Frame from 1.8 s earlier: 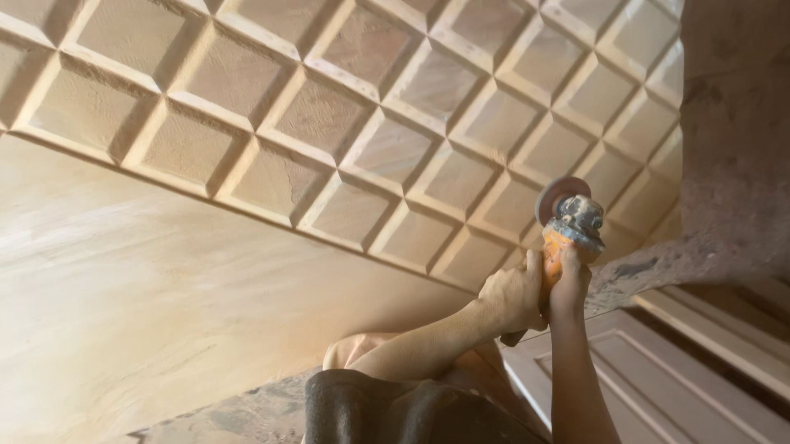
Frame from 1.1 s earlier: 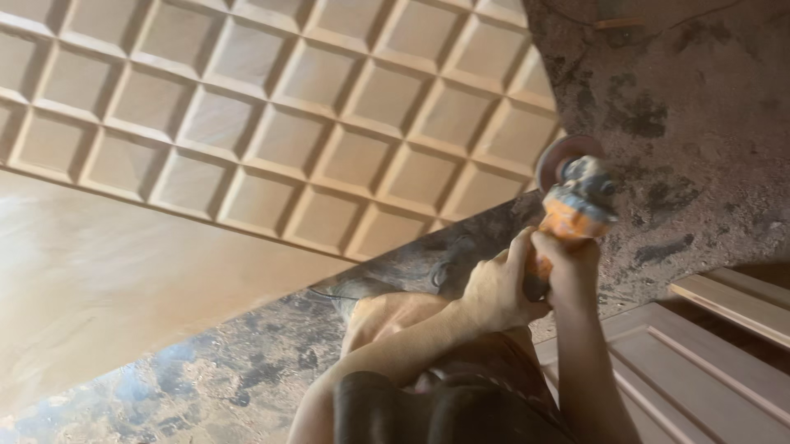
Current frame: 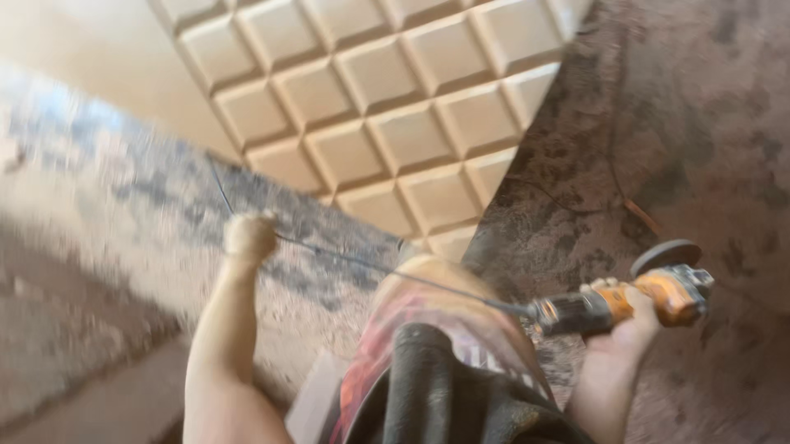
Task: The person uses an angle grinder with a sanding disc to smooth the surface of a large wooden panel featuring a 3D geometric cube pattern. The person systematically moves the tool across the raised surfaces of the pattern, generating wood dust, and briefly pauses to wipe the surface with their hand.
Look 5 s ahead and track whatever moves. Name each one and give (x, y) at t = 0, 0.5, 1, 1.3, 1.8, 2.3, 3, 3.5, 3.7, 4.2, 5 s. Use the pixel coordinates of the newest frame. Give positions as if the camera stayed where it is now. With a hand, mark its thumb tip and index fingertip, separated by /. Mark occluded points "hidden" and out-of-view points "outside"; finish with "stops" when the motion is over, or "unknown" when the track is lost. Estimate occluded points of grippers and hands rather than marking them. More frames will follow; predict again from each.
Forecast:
orange angle grinder with sanding disc: (630, 302) (594, 222) (687, 173) outside outside outside outside outside outside outside outside
black power cord: (358, 261) (408, 295) (493, 279) (562, 248) (582, 162) (627, 32) outside outside outside outside outside
left hand: (268, 224)/(272, 224) (322, 310)/(316, 313) (443, 300)/(439, 317) (537, 275)/(520, 293) (546, 215)/(541, 221) (588, 116)/(578, 130) outside outside outside outside outside
right hand: (628, 284)/(619, 280) (586, 225)/(583, 211) (678, 176)/(666, 155) outside outside outside outside outside outside outside outside

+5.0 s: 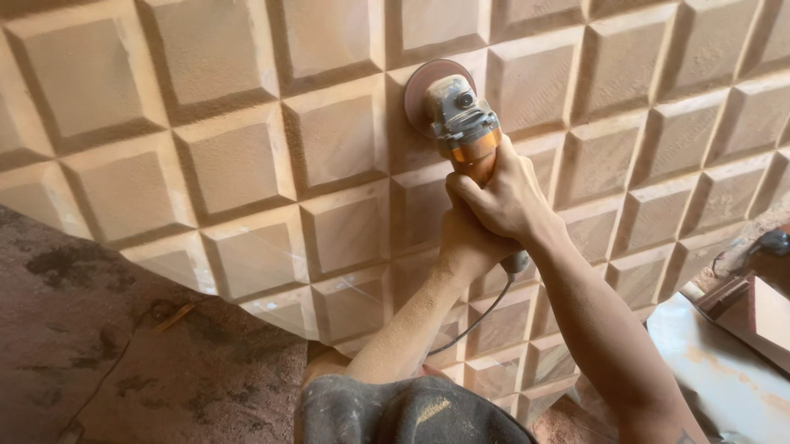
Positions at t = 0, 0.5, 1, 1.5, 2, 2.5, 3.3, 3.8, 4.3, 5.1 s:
orange angle grinder with sanding disc: (472, 152) (492, 192) (518, 152) (519, 141) (510, 138) (513, 147) (525, 145) (594, 311) (590, 336) (483, 247)
black power cord: (475, 323) (503, 318) (506, 301) (499, 304) (488, 309) (489, 318) (489, 323) (513, 427) outside (489, 380)
left hand: (536, 220)/(506, 190) (552, 253)/(525, 223) (568, 212)/(546, 189) (564, 215)/(536, 189) (558, 214)/(530, 193) (557, 229)/(527, 204) (574, 231)/(538, 206) (592, 387)/(577, 372) (613, 416)/(583, 365) (545, 312)/(504, 272)
right hand: (462, 177)/(482, 137) (476, 219)/(496, 184) (501, 176)/(512, 142) (498, 161)/(509, 128) (486, 161)/(501, 122) (490, 171)/(503, 140) (502, 176)/(518, 152) (564, 334)/(587, 293) (568, 367)/(576, 333) (470, 275)/(476, 242)

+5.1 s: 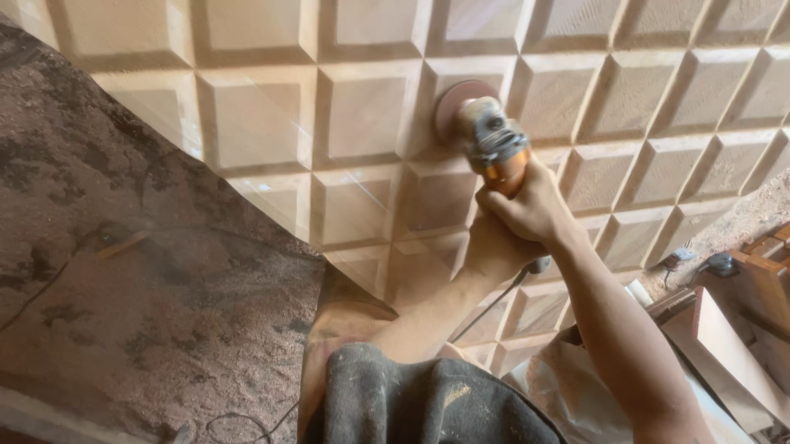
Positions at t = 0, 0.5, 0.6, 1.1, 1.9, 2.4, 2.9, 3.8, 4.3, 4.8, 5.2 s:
orange angle grinder with sanding disc: (504, 168) (511, 151) (528, 142) (532, 145) (492, 175) (505, 160) (511, 156) (491, 153) (505, 156) (473, 251) (466, 257)
black power cord: (488, 307) (482, 306) (483, 302) (489, 300) (522, 314) (523, 315) (519, 307) (510, 309) (496, 320) (495, 365) (506, 355)
left hand: (557, 241)/(518, 200) (544, 232)/(519, 204) (542, 234)/(518, 204) (558, 226)/(527, 184) (547, 240)/(532, 204) (544, 222)/(527, 182) (551, 219)/(535, 179) (542, 227)/(519, 190) (544, 241)/(519, 199) (527, 304)/(508, 277) (528, 302)/(508, 273)
right hand: (487, 194)/(496, 163) (487, 174)/(500, 144) (499, 163)/(508, 144) (509, 165)/(522, 139) (494, 200)/(506, 162) (502, 185)/(521, 157) (510, 182)/(529, 155) (482, 180)/(500, 150) (489, 178)/(502, 148) (464, 280)/(479, 233) (468, 287)/(479, 240)

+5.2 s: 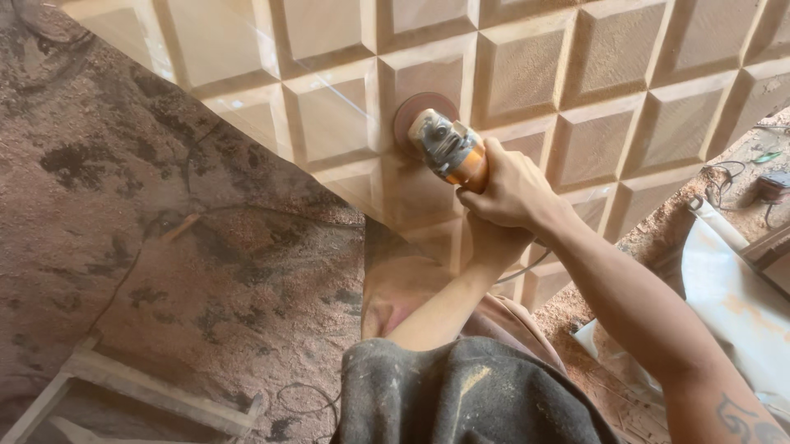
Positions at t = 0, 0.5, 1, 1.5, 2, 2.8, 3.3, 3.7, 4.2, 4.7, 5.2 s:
orange angle grinder with sanding disc: (465, 166) (489, 160) (498, 123) (496, 121) (487, 129) (487, 128) (511, 121) (496, 124) (493, 213) (450, 244) (490, 211)
black power cord: (522, 270) (527, 278) (516, 271) (502, 267) (493, 271) (507, 272) (512, 271) (513, 268) (512, 316) (523, 322) (518, 321)
left hand: (545, 211)/(520, 182) (557, 212)/(536, 201) (550, 186)/(529, 167) (548, 195)/(526, 181) (535, 207)/(516, 176) (542, 205)/(519, 165) (556, 199)/(533, 161) (552, 203)/(529, 167) (531, 275)/(498, 227) (528, 285)/(495, 250) (546, 272)/(511, 228)
right hand: (468, 196)/(475, 141) (482, 185)/(494, 137) (481, 151)/(498, 107) (475, 141)/(496, 102) (466, 145)/(493, 107) (478, 155)/(502, 121) (492, 143)/(510, 104) (485, 152)/(499, 115) (478, 240)/(492, 192) (454, 271)/(457, 232) (476, 237)/(487, 202)

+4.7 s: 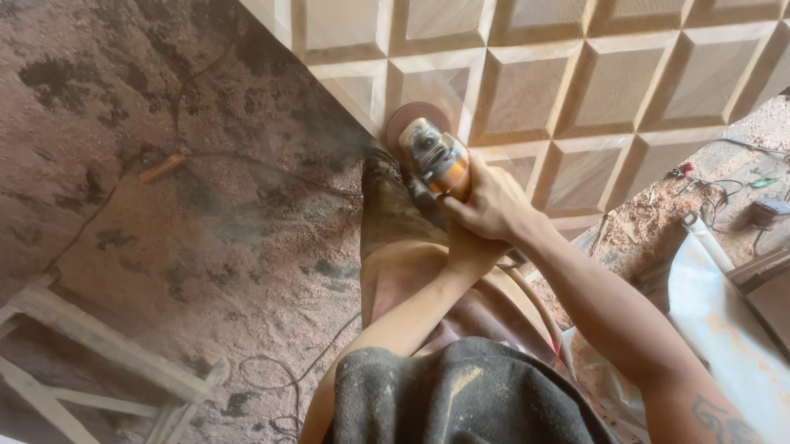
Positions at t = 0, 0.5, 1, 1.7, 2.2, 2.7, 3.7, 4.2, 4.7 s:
orange angle grinder with sanding disc: (447, 174) (496, 136) (483, 127) (476, 146) (500, 129) (480, 142) (500, 116) (503, 128) (483, 156)
black power cord: (515, 265) (510, 261) (495, 247) (508, 255) (516, 261) (522, 261) (517, 262) (523, 261) (526, 266)
left hand: (524, 230)/(494, 191) (547, 211)/(515, 163) (522, 204)/(499, 159) (520, 226)/(505, 178) (532, 210)/(519, 169) (538, 217)/(518, 180) (531, 189)/(513, 148) (538, 203)/(520, 165) (535, 227)/(519, 190)
right hand: (448, 199)/(457, 159) (478, 158)/(494, 124) (466, 144)/(489, 112) (473, 163)/(494, 130) (495, 153)/(516, 127) (483, 165)/(506, 140) (490, 140)/(510, 114) (495, 154)/(510, 120) (480, 182)/(502, 153)

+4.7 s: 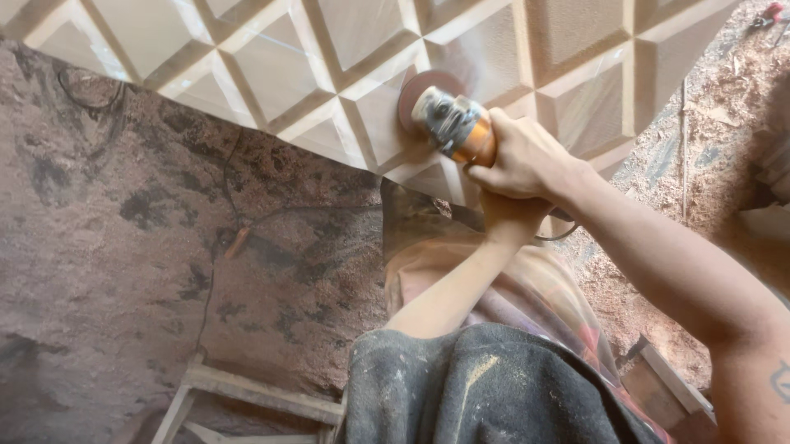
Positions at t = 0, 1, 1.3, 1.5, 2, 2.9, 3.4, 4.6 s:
orange angle grinder with sanding disc: (470, 142) (466, 118) (429, 137) (469, 114) (628, 162) (703, 165) (564, 183) (486, 201)
black power cord: (558, 236) (526, 244) hidden hidden hidden (624, 258) (520, 256) (460, 246)
left hand: (558, 187)/(526, 156) (538, 186)/(505, 154) (508, 192)/(472, 150) (524, 195)/(498, 149) (620, 266)/(588, 174) (782, 229)/(666, 187) (649, 222)/(569, 194) (547, 251)/(489, 211)
right hand: (471, 173)/(484, 134) (458, 154)/(464, 114) (425, 168)/(434, 122) (448, 145)/(462, 110) (608, 187)/(601, 166) (719, 188)/(679, 183) (556, 188)/(539, 188) (477, 213)/(483, 214)

